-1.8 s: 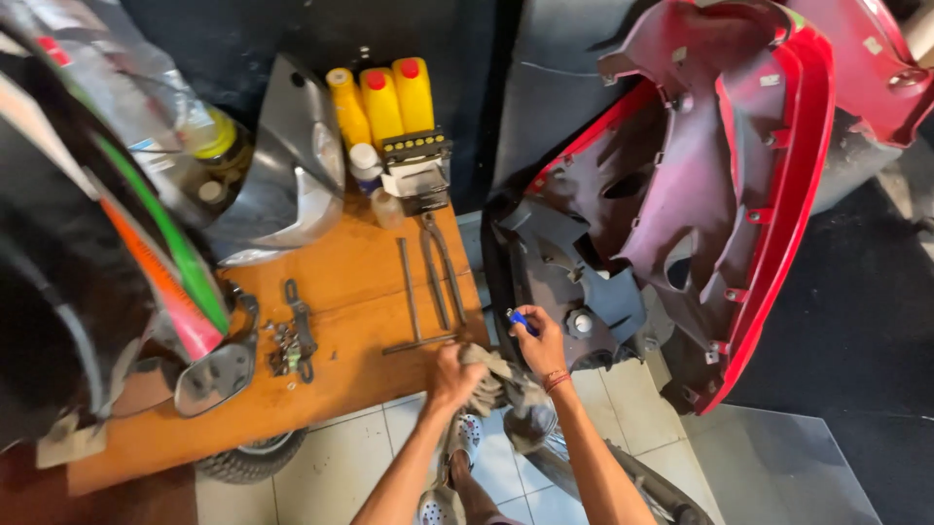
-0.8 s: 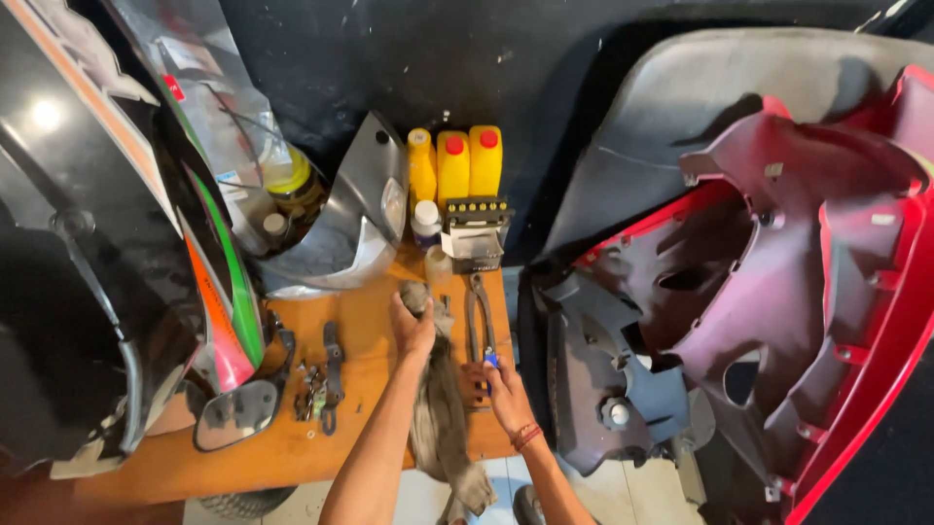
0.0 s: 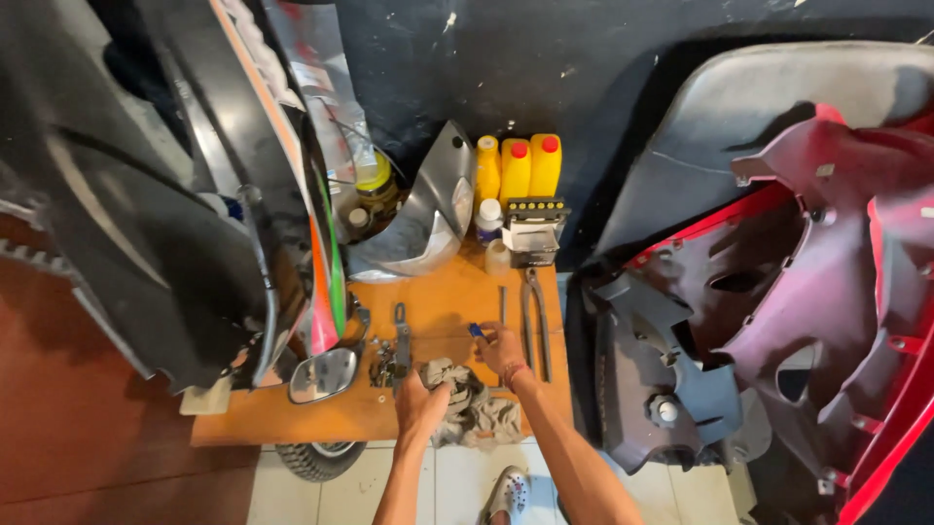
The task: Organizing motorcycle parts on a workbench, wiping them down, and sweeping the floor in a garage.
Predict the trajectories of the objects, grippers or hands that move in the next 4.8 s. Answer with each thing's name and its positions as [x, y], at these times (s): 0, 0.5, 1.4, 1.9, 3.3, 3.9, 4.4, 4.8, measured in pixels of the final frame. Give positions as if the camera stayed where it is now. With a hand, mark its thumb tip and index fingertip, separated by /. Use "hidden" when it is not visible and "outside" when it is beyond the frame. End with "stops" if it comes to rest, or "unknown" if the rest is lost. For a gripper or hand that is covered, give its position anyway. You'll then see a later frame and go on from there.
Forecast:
dirty gray-brown rag: [470, 404] [447, 430] [473, 403] outside hidden hidden outside outside
small blue lighter: [476, 332] [469, 351] [474, 356] stops
left hand: [444, 384]/[432, 367] [434, 423]/[428, 403] [472, 381]/[446, 351] outside/[588, 510] unknown
right hand: [476, 336]/[478, 326] [474, 351]/[480, 349] [471, 382]/[485, 364] outside unknown

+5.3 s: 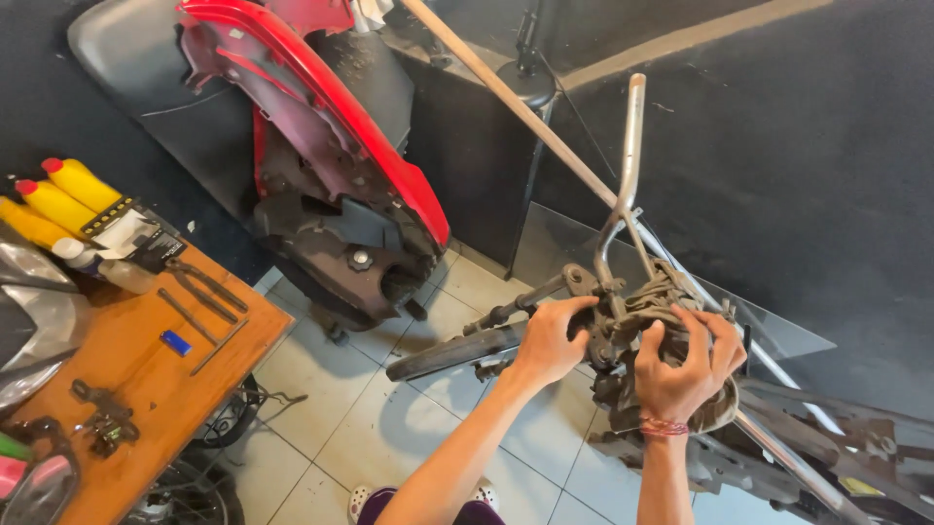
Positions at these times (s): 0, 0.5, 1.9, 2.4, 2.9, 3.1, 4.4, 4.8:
dirty gray-brown rag: [657, 324] [626, 338] hidden hidden hidden hidden hidden hidden
left hand: [583, 329]/[598, 301] [452, 386]/[467, 357] [309, 519]/[289, 516] outside outside outside outside outside
right hand: [659, 322]/[673, 307] [433, 347]/[420, 343] [306, 494]/outside outside outside outside outside outside

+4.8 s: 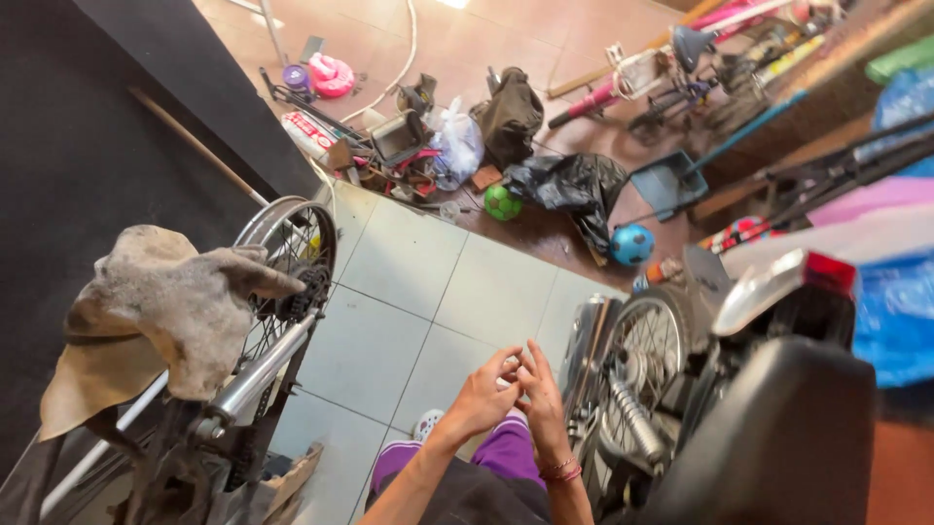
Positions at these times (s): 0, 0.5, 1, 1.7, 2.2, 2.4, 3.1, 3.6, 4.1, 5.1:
long-handled yellow floor squeegee: [226, 169] [226, 169] [226, 169] [226, 169] [226, 169] [227, 160] [258, 182] [277, 169] [328, 175] [374, 419]
left hand: [522, 382]/[523, 349] [558, 194]/[549, 171] [496, 93]/[484, 87] [311, 72]/[285, 84] [292, 68]/[276, 90] [297, 90]/[285, 114] [317, 108]/[315, 131] [351, 139]/[341, 153] [396, 223]/[384, 233] [446, 363]/[433, 364]
right hand: [521, 370]/[528, 339] [561, 181]/[547, 168] [497, 94]/[482, 95] [280, 89]/[264, 95] [198, 112]/[191, 111] [171, 101]/[165, 106] [202, 130]/[209, 135] [216, 131]/[215, 125] [222, 131]/[233, 124] [330, 447]/[344, 416]

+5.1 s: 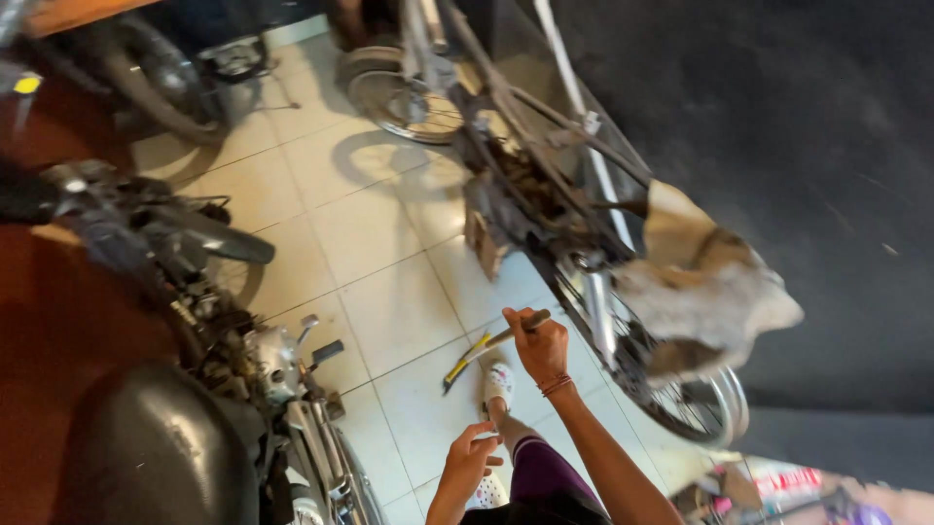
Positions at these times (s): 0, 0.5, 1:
long-handled yellow floor squeegee: [489, 344] [370, 243] [322, 169]
left hand: [491, 439]/[496, 426] [382, 377]/[386, 375] unknown
right hand: [507, 314]/[517, 335] [370, 198]/[377, 219] [312, 101]/[301, 118]

